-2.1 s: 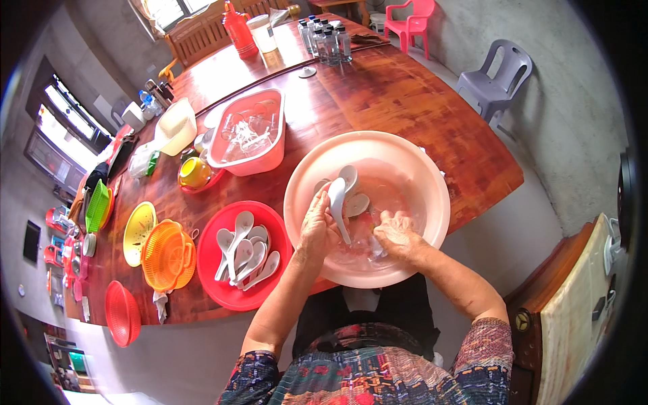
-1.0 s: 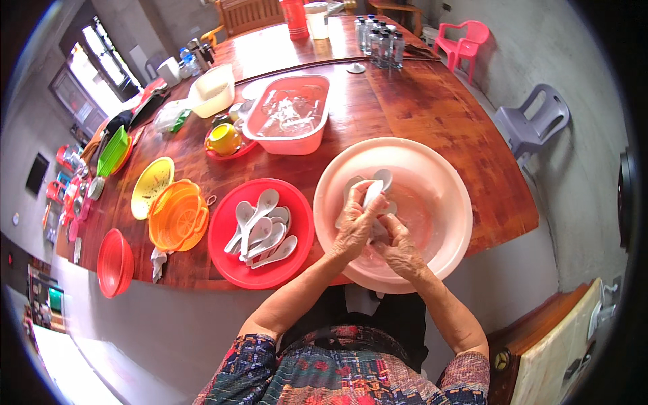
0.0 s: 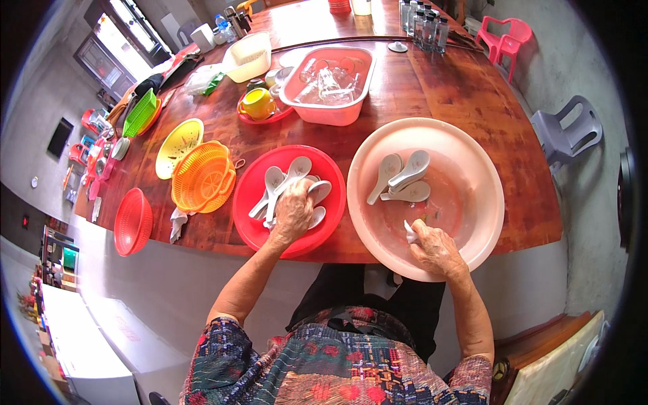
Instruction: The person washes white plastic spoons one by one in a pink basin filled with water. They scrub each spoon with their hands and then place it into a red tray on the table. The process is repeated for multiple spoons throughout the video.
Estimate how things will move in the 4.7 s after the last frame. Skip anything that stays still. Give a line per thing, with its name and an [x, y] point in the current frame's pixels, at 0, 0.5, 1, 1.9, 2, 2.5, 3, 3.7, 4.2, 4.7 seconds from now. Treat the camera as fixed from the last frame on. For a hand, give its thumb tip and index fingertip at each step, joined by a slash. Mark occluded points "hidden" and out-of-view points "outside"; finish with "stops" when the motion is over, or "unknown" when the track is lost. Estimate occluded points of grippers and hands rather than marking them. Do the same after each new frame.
white soup spoon: [317, 190] [314, 216] stops
white soup spoon: [409, 192] [409, 192] [410, 191] [411, 189] [416, 182] [415, 176] [435, 190] [428, 181] [423, 175] [429, 200]
small white washing cloth: [411, 233] [425, 214] [426, 210] [429, 203] [423, 190] [424, 182] hidden hidden hidden [436, 169]
left hand: [318, 190]/[315, 188] [322, 201]/[318, 174] [404, 221]/[411, 206] [411, 182]/[422, 184] [407, 178]/[421, 184] [416, 190]/[424, 181] [430, 192]/[427, 177] [414, 173]/[428, 183] [413, 172]/[430, 178] [422, 181]/[437, 181]
right hand: [417, 243]/[420, 234] [426, 221]/[428, 213] [413, 217]/[414, 215] [431, 209]/[432, 201] [421, 206]/[420, 194] [431, 198]/[430, 186] [456, 198]/[456, 194] [420, 205]/[417, 199] [420, 190]/[418, 185] [430, 183]/[432, 173]

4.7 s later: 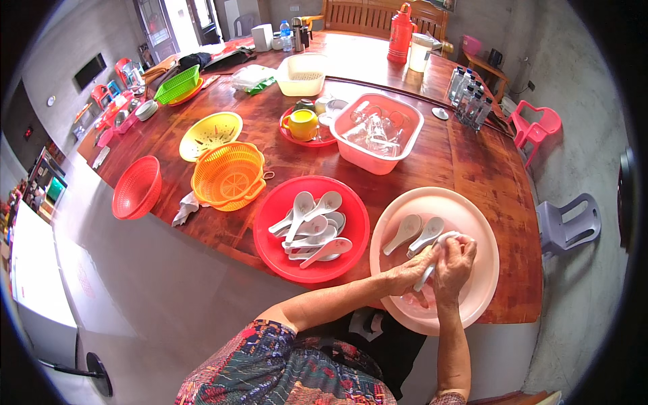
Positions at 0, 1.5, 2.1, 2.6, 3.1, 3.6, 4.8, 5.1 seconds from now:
white soup spoon: [433, 262] [427, 240] [422, 236] [419, 242] [425, 279] [450, 265] [323, 238] [323, 238]
small white washing cloth: [451, 238] [412, 266] [418, 256] [419, 249] hidden hidden [422, 280] [423, 276]
left hand: [436, 245]/[446, 247] [414, 227]/[422, 225] [411, 226]/[422, 229] [406, 221]/[428, 235] [428, 240]/[438, 260] [453, 269]/[458, 257] [388, 235]/[388, 222] [416, 243]/[409, 236]
right hand: [441, 249]/[446, 241] [412, 272]/[414, 270] [422, 259]/[423, 247] [423, 259]/[428, 254] [412, 286]/[411, 281] [422, 280]/[425, 272] [428, 283]/[430, 279] [419, 291]/[420, 287]

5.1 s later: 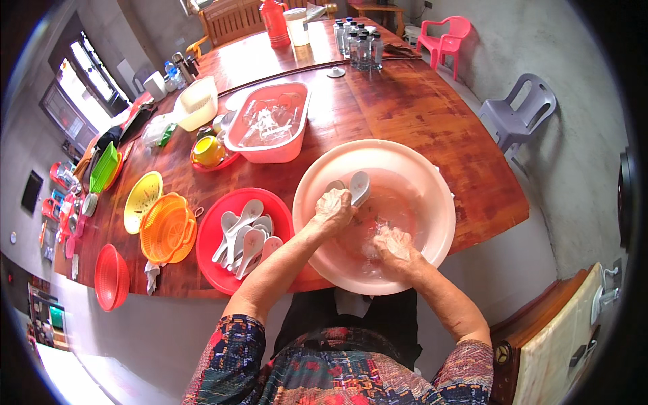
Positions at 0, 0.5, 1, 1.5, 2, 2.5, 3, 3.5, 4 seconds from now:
white soup spoon: [358, 187] [355, 193] [380, 200] [373, 196] [377, 208] [355, 201] [346, 214] [350, 209] [348, 202]
small white washing cloth: [380, 234] [386, 236] [386, 207] [377, 187] [382, 187] [382, 242] [353, 192] [360, 189] hidden
left hand: [355, 207]/[346, 203] [349, 192]/[341, 194] [372, 210]/[378, 208] [368, 210]/[376, 203] [374, 219]/[375, 203] [343, 195]/[360, 204] [340, 198]/[357, 204] [342, 199]/[358, 203] [335, 196]/[354, 196]
right hand: [382, 250]/[382, 245] [388, 231]/[391, 224] [386, 214]/[384, 200] [382, 196]/[379, 185] [394, 189]/[392, 181] [380, 227]/[380, 228] [356, 209]/[353, 199] [359, 198]/[360, 191] [379, 235]/[378, 229]

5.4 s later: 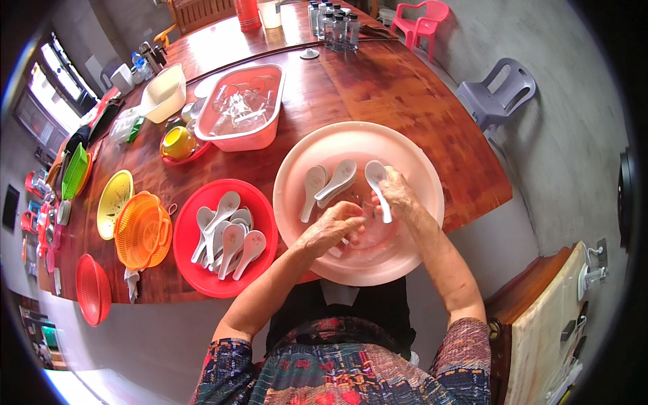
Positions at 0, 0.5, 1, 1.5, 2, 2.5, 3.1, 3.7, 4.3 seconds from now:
white soup spoon: [378, 184] [364, 211] [343, 204] [377, 196] [357, 188] [340, 183] [332, 203] [349, 188] [363, 184]
left hand: [364, 217]/[362, 216] [349, 200]/[352, 204] [347, 202]/[342, 197] [343, 200]/[341, 194] [358, 198]/[355, 178] [336, 183]/[339, 171] [339, 201]/[335, 194] [347, 200]/[348, 201] [354, 202]/[347, 179]
right hand: [380, 181]/[375, 177] [355, 204]/[356, 217] [359, 212]/[357, 222] [391, 201]/[393, 198] [363, 188]/[357, 205] [357, 203]/[349, 209] [376, 210]/[377, 211] [358, 192]/[351, 185] [386, 182]/[374, 167]

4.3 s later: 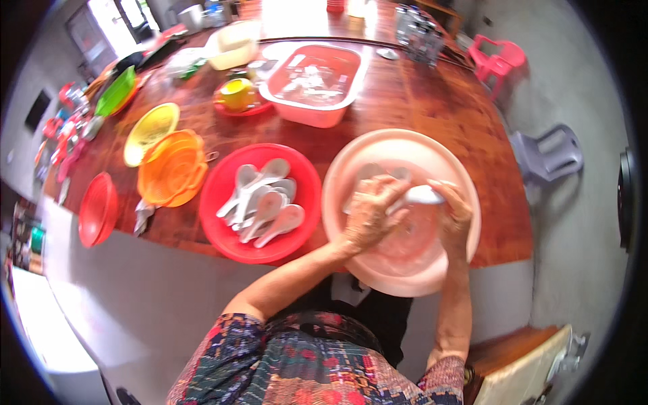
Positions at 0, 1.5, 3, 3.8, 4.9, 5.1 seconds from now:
white soup spoon: [418, 196] [277, 173] [272, 177] stops
white soup spoon: [399, 176] [399, 176] [403, 178] [410, 202] [395, 189] [393, 183]
small white washing cloth: [375, 242] [375, 242] [418, 197] [419, 181] [413, 179] [405, 176]
left hand: [402, 210]/[404, 186] [279, 178]/[267, 174] [395, 189]/[405, 187] [409, 210]/[415, 207] [385, 185]/[397, 201] [381, 180]/[395, 197]
right hand: [437, 203]/[433, 185] [419, 204]/[415, 202] [418, 199]/[417, 194] [421, 191]/[418, 180] [404, 186]/[408, 172] [398, 185]/[399, 171]

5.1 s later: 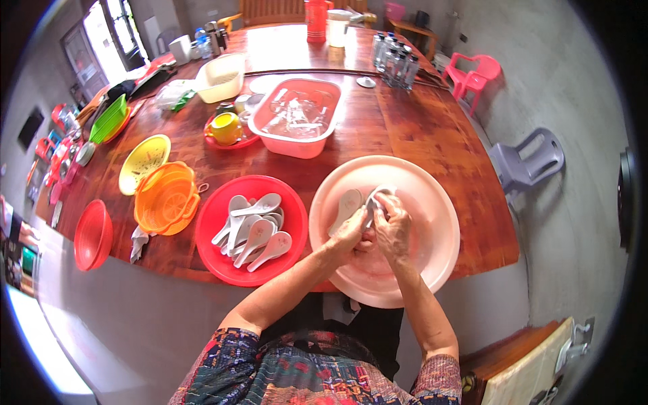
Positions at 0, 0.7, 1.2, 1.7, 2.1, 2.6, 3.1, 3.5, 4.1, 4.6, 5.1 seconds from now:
white soup spoon: [373, 206] [386, 207] [386, 204] [390, 208] [373, 203] [385, 200] [386, 212] [387, 217] [383, 219] [376, 216] [406, 222]
small white washing cloth: [382, 198] [394, 214] [383, 218] [393, 245] [379, 238] [386, 243] [396, 247] [390, 205] [404, 233] [391, 210] hidden
left hand: [363, 204]/[376, 219] [376, 210]/[381, 218] [371, 204]/[392, 218] [383, 212]/[386, 215] [366, 206]/[377, 213] [382, 201]/[383, 203] [390, 217]/[393, 217] [393, 218]/[397, 225] [386, 222]/[382, 210] [368, 210]/[379, 223] [405, 229]/[404, 212]
right hand: [378, 207]/[379, 195] [396, 218]/[395, 208] [383, 219]/[380, 214] [390, 241]/[390, 238] [382, 235]/[382, 226] [387, 240]/[386, 236] [405, 241]/[399, 232] [401, 207]/[398, 195] [408, 227]/[408, 222] [390, 215]/[393, 202] [389, 238]/[387, 237]

